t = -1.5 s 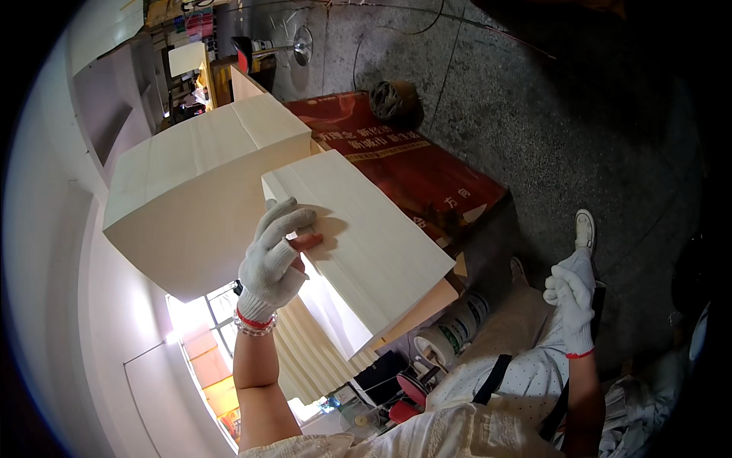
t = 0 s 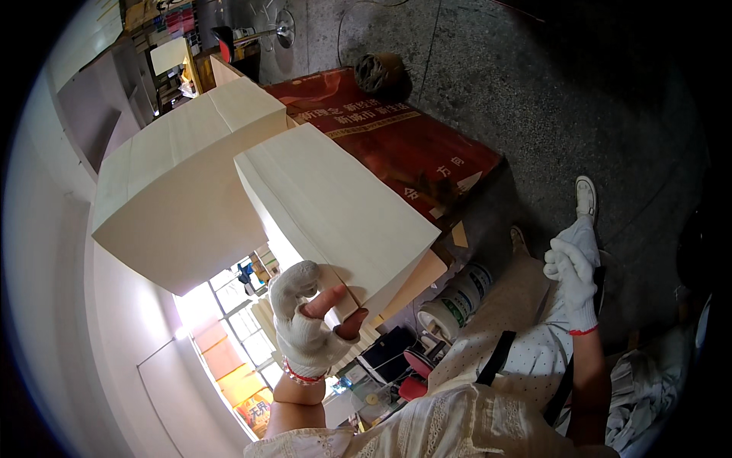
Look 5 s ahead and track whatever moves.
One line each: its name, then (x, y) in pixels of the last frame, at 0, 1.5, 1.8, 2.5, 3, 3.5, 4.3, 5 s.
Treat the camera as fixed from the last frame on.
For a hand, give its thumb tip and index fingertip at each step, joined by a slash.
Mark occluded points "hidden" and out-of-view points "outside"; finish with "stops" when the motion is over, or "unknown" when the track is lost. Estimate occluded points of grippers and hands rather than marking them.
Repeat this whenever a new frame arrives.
white paper pad: (286, 246) (275, 259) (259, 268) (262, 276) (286, 290) (292, 279) (249, 360) (263, 352)
left hand: (363, 307)/(340, 288) (267, 330)/(250, 318) (246, 348)/(225, 341) (322, 321)/(254, 288) (351, 308)/(294, 293) (318, 297)/(282, 281) (261, 366)/(255, 361) (277, 363)/(270, 359)
right hand: (560, 257)/(553, 242) (552, 251)/(545, 237) (538, 261)/(531, 244) (348, 291)/(320, 260) (337, 235)/(318, 223) (266, 252)/(266, 229) (296, 327)/(284, 309) (364, 325)/(339, 322)

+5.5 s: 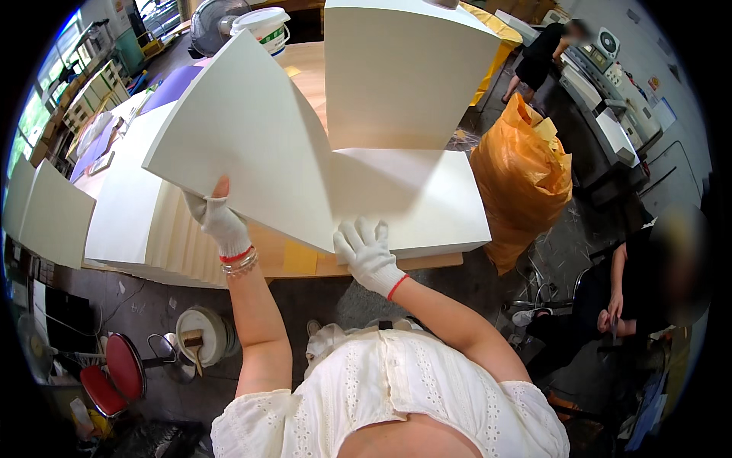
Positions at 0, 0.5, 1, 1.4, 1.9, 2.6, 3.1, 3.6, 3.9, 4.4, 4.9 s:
white paper pad: (254, 143) (252, 146) (250, 124) (250, 113) (208, 100) outside (128, 191) (132, 192) (131, 196) (86, 226) (95, 220)
left hand: (223, 177)/(194, 157) (216, 178)/(189, 156) (215, 175)/(189, 154) (212, 159)/(195, 138) (185, 150)/(159, 130) unknown
right hand: (350, 256)/(342, 235) (351, 255)/(342, 238) (345, 218)/(341, 198) (345, 189)/(339, 175) (336, 182)/(334, 173) (273, 189)/(281, 133) (156, 193)/(164, 190) (162, 198)/(187, 195) (171, 207)/(190, 194) (164, 267)/(150, 231) (168, 263)/(158, 227)

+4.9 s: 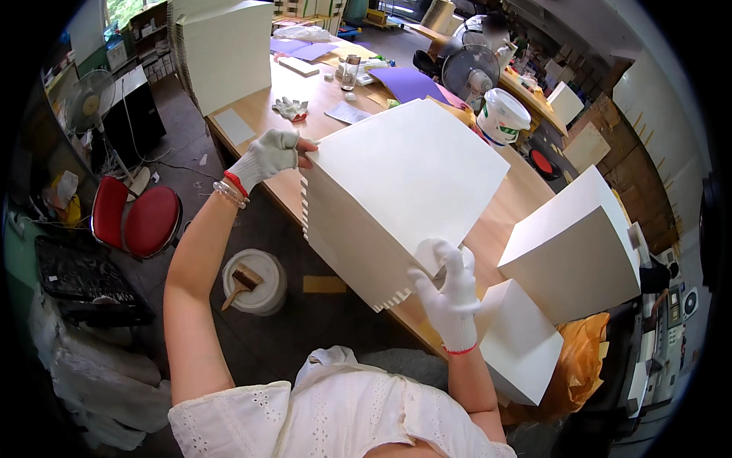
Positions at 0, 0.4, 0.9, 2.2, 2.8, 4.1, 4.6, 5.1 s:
white paper pad: (409, 174) (408, 176) (419, 173) (439, 168) stops
white paper pad: (522, 338) (522, 338) (522, 338) (528, 358) (545, 375) (548, 375) (551, 375) (550, 366)
left hand: (300, 161)/(314, 149) (299, 161)/(312, 153) (313, 134)/(319, 134) (516, 384)/(529, 381) (534, 388)/(541, 374) (523, 393)/(535, 386) (535, 387)/(540, 383) (519, 393)/(544, 380)
right hand: (412, 273)/(438, 244) (413, 273)/(437, 244) (405, 280)/(435, 246) (470, 421)/(475, 411) (454, 435)/(455, 429) (447, 434)/(450, 429) (475, 437)/(481, 430) (516, 396)/(521, 381)

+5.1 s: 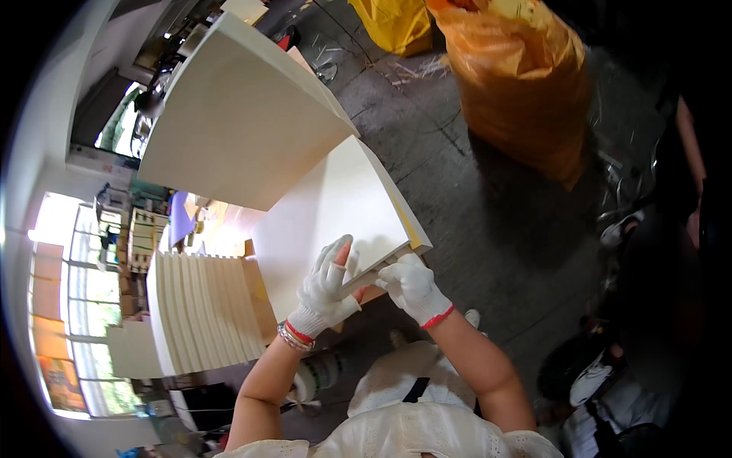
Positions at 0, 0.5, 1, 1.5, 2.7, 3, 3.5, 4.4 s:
white paper pad: (326, 223) (234, 244) (176, 300) (123, 285) (154, 341) (154, 339) (157, 340) (163, 324)
left hand: (359, 283)/(348, 239) (253, 265)/(244, 262) (187, 319)/(183, 317) (144, 343)/(135, 343) (172, 365)/(167, 357) (175, 366)/(167, 357) (178, 368)/(173, 360) (163, 339)/(158, 327)
right hand: (384, 273)/(376, 246) (334, 277)/(318, 248) (308, 310)/(288, 292) (245, 326)/(226, 296) (176, 371)/(168, 348) (184, 369)/(171, 351) (182, 369)/(168, 358) (196, 370)/(178, 356)

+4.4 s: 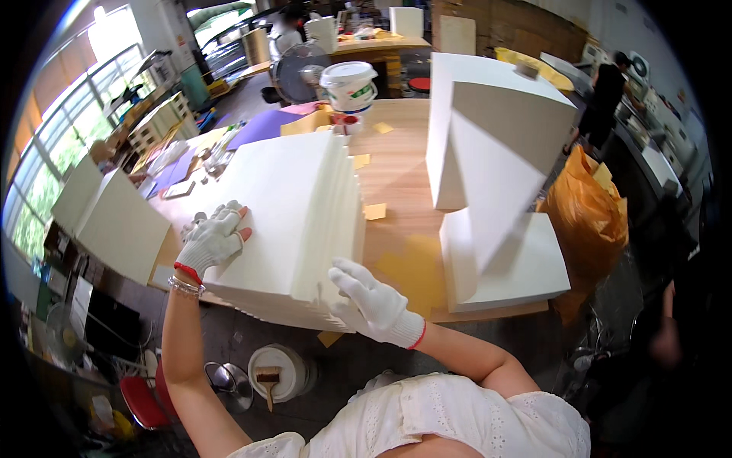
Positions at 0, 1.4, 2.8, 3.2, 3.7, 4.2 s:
white paper pad: (272, 212) (260, 201) stops
white paper pad: (509, 261) (548, 263) (549, 254) (545, 251) (461, 209) (399, 178)
left hand: (245, 231)/(241, 209) (537, 291)/(547, 279) (534, 281)/(550, 270) (537, 279)/(545, 260) (440, 234)/(417, 225) (392, 190)/(374, 191)
right hand: (336, 308)/(335, 272) (570, 305)/(568, 298) (560, 304)/(556, 291) (557, 290)/(551, 272) (453, 314)/(452, 298) (456, 318)/(453, 296)

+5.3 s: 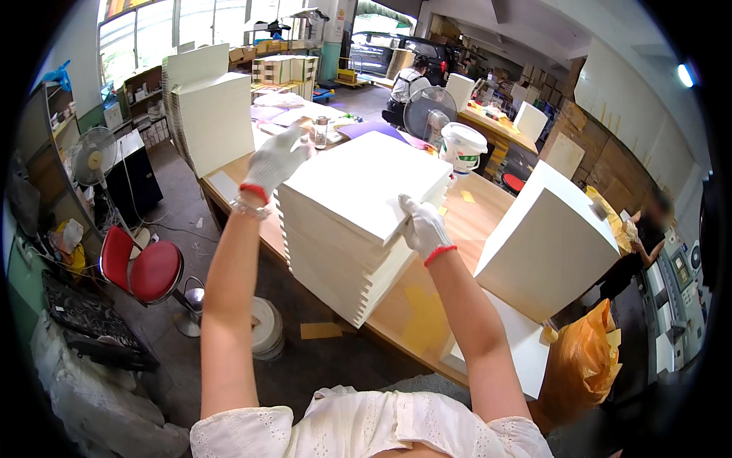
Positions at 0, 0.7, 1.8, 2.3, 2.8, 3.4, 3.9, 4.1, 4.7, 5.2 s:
white paper pad: (366, 183) (354, 186) (372, 173) (387, 181) (498, 241) hidden hidden hidden hidden hidden
left hand: (308, 149)/(303, 132) (270, 191)/(281, 179) (319, 214)/(318, 203) (309, 218)/(310, 207) (489, 348)/(495, 342) (510, 379)/(522, 376) stops
right hand: (403, 194)/(403, 194) (363, 256)/(388, 226) (446, 165)/(442, 167) (455, 197)/(444, 194) (525, 397)/(528, 394) (479, 430)/(479, 425) (489, 426)/(490, 420) (488, 425)/(489, 419) stops

